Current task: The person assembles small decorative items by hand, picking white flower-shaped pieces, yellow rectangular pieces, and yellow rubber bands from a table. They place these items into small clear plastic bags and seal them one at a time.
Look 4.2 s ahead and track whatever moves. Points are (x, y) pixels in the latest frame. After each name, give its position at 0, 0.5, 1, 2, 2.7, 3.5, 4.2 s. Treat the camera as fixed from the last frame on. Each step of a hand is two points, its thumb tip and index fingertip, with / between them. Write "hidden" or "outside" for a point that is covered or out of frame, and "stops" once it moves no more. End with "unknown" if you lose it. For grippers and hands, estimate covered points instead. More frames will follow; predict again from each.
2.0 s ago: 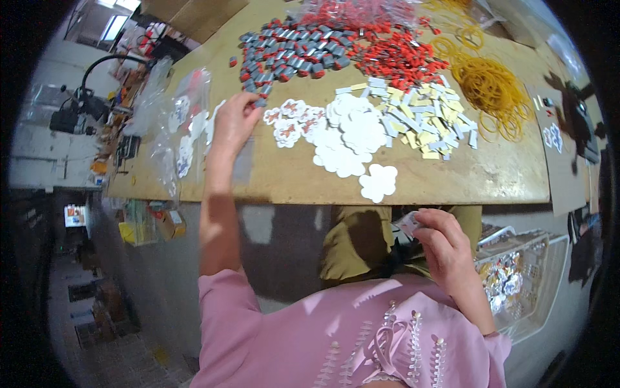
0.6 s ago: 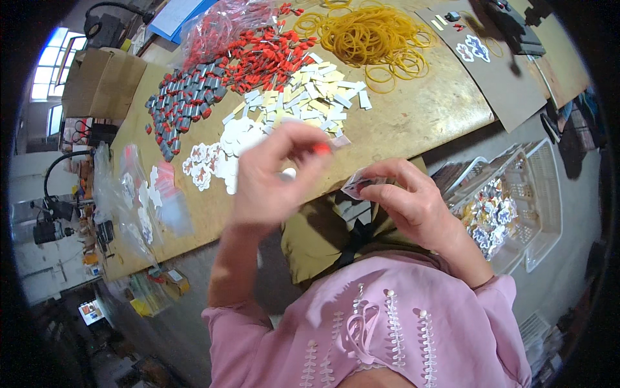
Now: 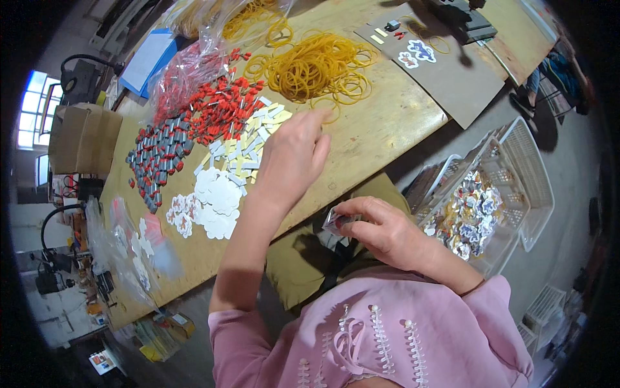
small clear zip bag: (334, 221) (348, 211) (349, 209) (351, 215) (352, 217) (318, 219) (299, 242)
few yellow rubber bands: hidden (352, 142) (352, 142) (352, 142) (350, 145) (323, 224) (303, 251)
left hand: (325, 134)/(322, 122) (345, 113)/(347, 102) (339, 98)/(334, 97) (343, 165)/(337, 140) (338, 149)/(332, 144) (319, 240)/(316, 233) (311, 272)/(300, 254)
right hand: (354, 239)/(344, 231) (369, 228)/(361, 219) (368, 227)/(361, 217) (370, 232)/(362, 223) (371, 230)/(365, 223) (341, 239)/(328, 233) (321, 258)/(311, 254)

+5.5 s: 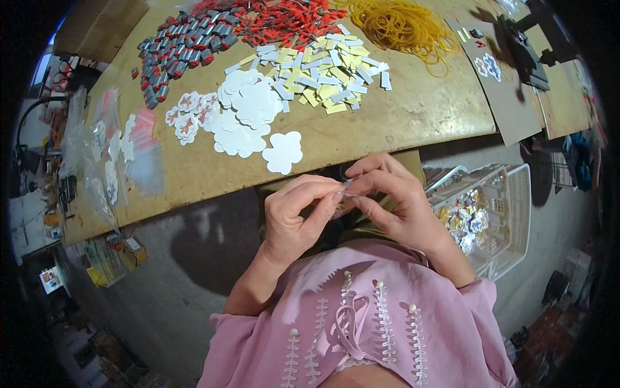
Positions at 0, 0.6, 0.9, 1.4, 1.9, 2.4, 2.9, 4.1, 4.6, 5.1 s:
small clear zip bag: (343, 200) (347, 200) (336, 198) (398, 194) hidden hidden hidden hidden hidden hidden
small clear zip bag: hidden hidden hidden hidden (156, 161) (260, 216) (320, 213) (316, 224) (324, 215) (328, 210)
left hand: (338, 193)/(337, 186) (329, 190)/(331, 190) (344, 191)/(341, 184) (324, 213)/(320, 214) (173, 169)/(170, 163) (255, 225)/(262, 217) (296, 225)/(295, 214) (312, 235)/(305, 233) (266, 185)/(263, 170) (279, 175)/(278, 159)
right hand: (354, 203)/(352, 192) (368, 183)/(364, 180) (358, 187)/(355, 183) (417, 181)/(414, 180) (469, 202)/(468, 199) (325, 207)/(325, 215) (324, 209)/(330, 220) (335, 222)/(322, 212) (352, 227)/(334, 219) (350, 222)/(340, 214)

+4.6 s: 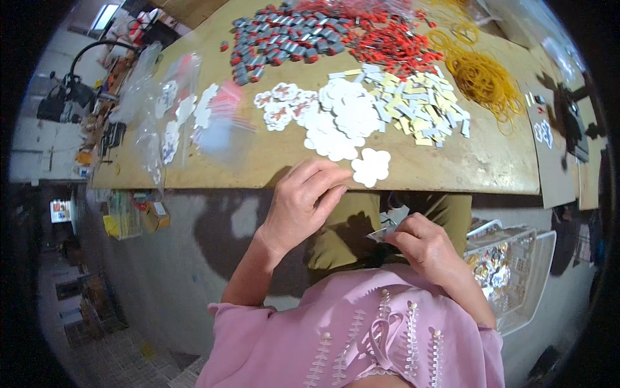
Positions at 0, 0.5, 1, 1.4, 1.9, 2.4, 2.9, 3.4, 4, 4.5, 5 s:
small clear zip bag: (383, 234) (386, 229) (398, 217) (382, 224) (384, 228) (383, 236) (378, 228) (378, 230) (380, 218) (382, 220) (390, 222)
large white flower-shaped card: (370, 167) (369, 165) (395, 216) (380, 222) (381, 231) (382, 238) hidden hidden hidden hidden hidden
small flower card with red print: hidden hidden hidden hidden hidden (276, 116) (277, 117) (278, 117) (370, 213) hidden hidden
left hand: (345, 191)/(349, 177) (355, 186)/(360, 171) (379, 219)/(383, 211) (369, 228)/(376, 215) (371, 234)/(372, 229) (283, 125)/(278, 110) (275, 125)/(273, 116) (270, 117)/(272, 113) (355, 205)/(356, 195) (366, 230)/(373, 221) (271, 89)/(270, 76)
right hand: (404, 250)/(391, 239) (402, 246)/(396, 236) (401, 237)/(398, 224) (389, 242)/(382, 231) (392, 247)/(379, 232) (403, 244)/(394, 233) (399, 241)/(391, 232) (398, 244)/(390, 234) (392, 240)/(391, 227) (386, 242)/(386, 228) (406, 236)/(399, 224)

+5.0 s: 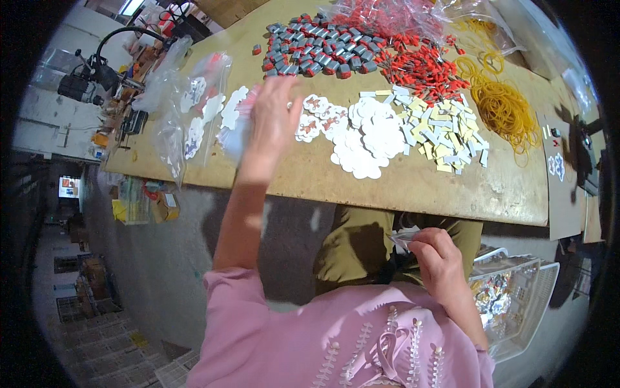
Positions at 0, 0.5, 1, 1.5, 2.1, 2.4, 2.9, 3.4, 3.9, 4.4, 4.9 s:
small clear zip bag: (404, 241) (406, 224) (416, 241) (465, 214) (442, 246) (439, 264) (437, 264) (435, 262) (426, 259) (437, 240) (426, 234)
large white flower-shaped card: hidden hidden hidden (462, 221) (440, 245) (439, 260) (436, 261) (435, 258) hidden hidden hidden
gray block with red cap: hidden (350, 137) (419, 240) (434, 241) (450, 242) (444, 261) (442, 263) (441, 258) hidden hidden hidden
small yellow rectangular strips: hidden hidden hidden hidden hidden (437, 141) (438, 163) (435, 163) (434, 159) (447, 239) hidden
left hand: (302, 98)/(302, 85) (341, 147)/(343, 128) (416, 223)/(427, 217) (431, 167)/(426, 157) (430, 159)/(431, 156) (427, 157)/(435, 151) (431, 163)/(430, 156) (427, 162)/(425, 155) (427, 162)/(433, 152) (434, 234)/(440, 228) (408, 231)/(422, 222)
right hand: (418, 255)/(413, 243) (421, 247)/(416, 234) (422, 261)/(418, 248) (486, 209)/(484, 208) (445, 271)/(448, 266) (441, 295)/(442, 287) (440, 296)/(442, 285) (439, 290)/(440, 279) (430, 280)/(433, 271) (435, 256)/(439, 245) (434, 259)/(440, 248)

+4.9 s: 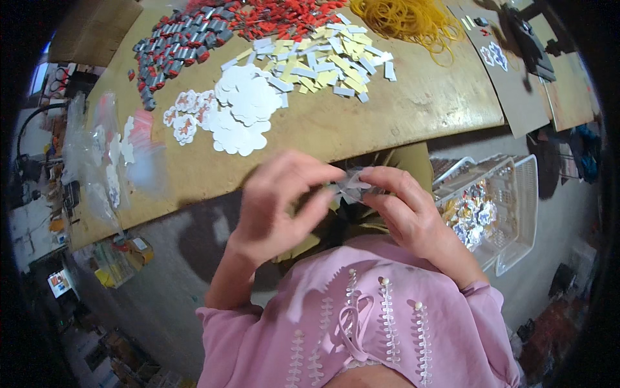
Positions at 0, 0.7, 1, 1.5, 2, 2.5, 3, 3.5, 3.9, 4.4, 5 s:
small clear zip bag: (352, 185) (372, 185) (368, 179) (369, 173) (373, 165) (373, 164) (397, 175) (401, 168) (392, 176) (379, 182) (378, 172)
small red-tipped pins: hidden hidden (246, 32) (249, 34) (373, 159) (375, 166) hidden hidden hidden hidden hidden
few yellow rubber bands: hidden hidden hidden hidden hidden hidden hidden (379, 0) (387, 100) (374, 124) (361, 141)
left hand: (325, 191)/(334, 177) (253, 39)/(254, 27) (255, 38)/(249, 27) (241, 33)/(244, 29) (356, 160)/(366, 147) (344, 109)/(347, 102) (373, 26)/(396, 17) outside (382, 76)/(380, 79) (361, 98)/(364, 109) (345, 134)/(348, 127)
right hand: (374, 209)/(373, 195) (392, 201)/(388, 193) (389, 196)/(384, 188) (389, 190)/(385, 182) (382, 179)/(382, 170) (395, 177)/(393, 170) (408, 190)/(411, 183) (412, 183)/(417, 176) (405, 190)/(408, 183) (393, 195)/(395, 190) (394, 193)/(391, 184)

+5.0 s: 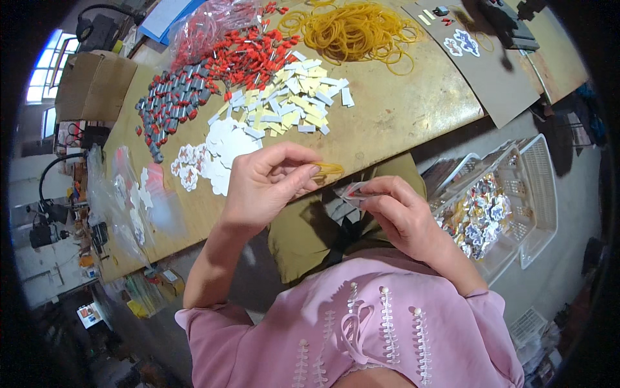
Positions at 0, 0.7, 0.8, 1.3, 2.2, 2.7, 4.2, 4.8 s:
small clear zip bag: (354, 194) (332, 206) (332, 206) (322, 223) (319, 219) (324, 229) (336, 223) (357, 215)
small red-tipped pins: hidden hidden hidden hidden hidden hidden (326, 213) (353, 210)
few yellow rubber bands: (327, 171) (346, 209) (345, 211) (336, 215) (320, 222) hidden (336, 233) (359, 222)
left hand: (311, 168)/(315, 160) (323, 222)/(332, 207) (323, 224)/(332, 208) (325, 251)/(319, 230) (307, 232)/(298, 207) (316, 223)/(317, 219) (319, 224)/(329, 217) (329, 229)/(329, 220)
right hand: (374, 211)/(366, 204) (353, 225)/(341, 217) (352, 225)/(341, 219) (339, 243)/(330, 235) (344, 223)/(332, 220) (331, 234)/(329, 228) (364, 252)/(354, 251) (369, 210)/(364, 195)

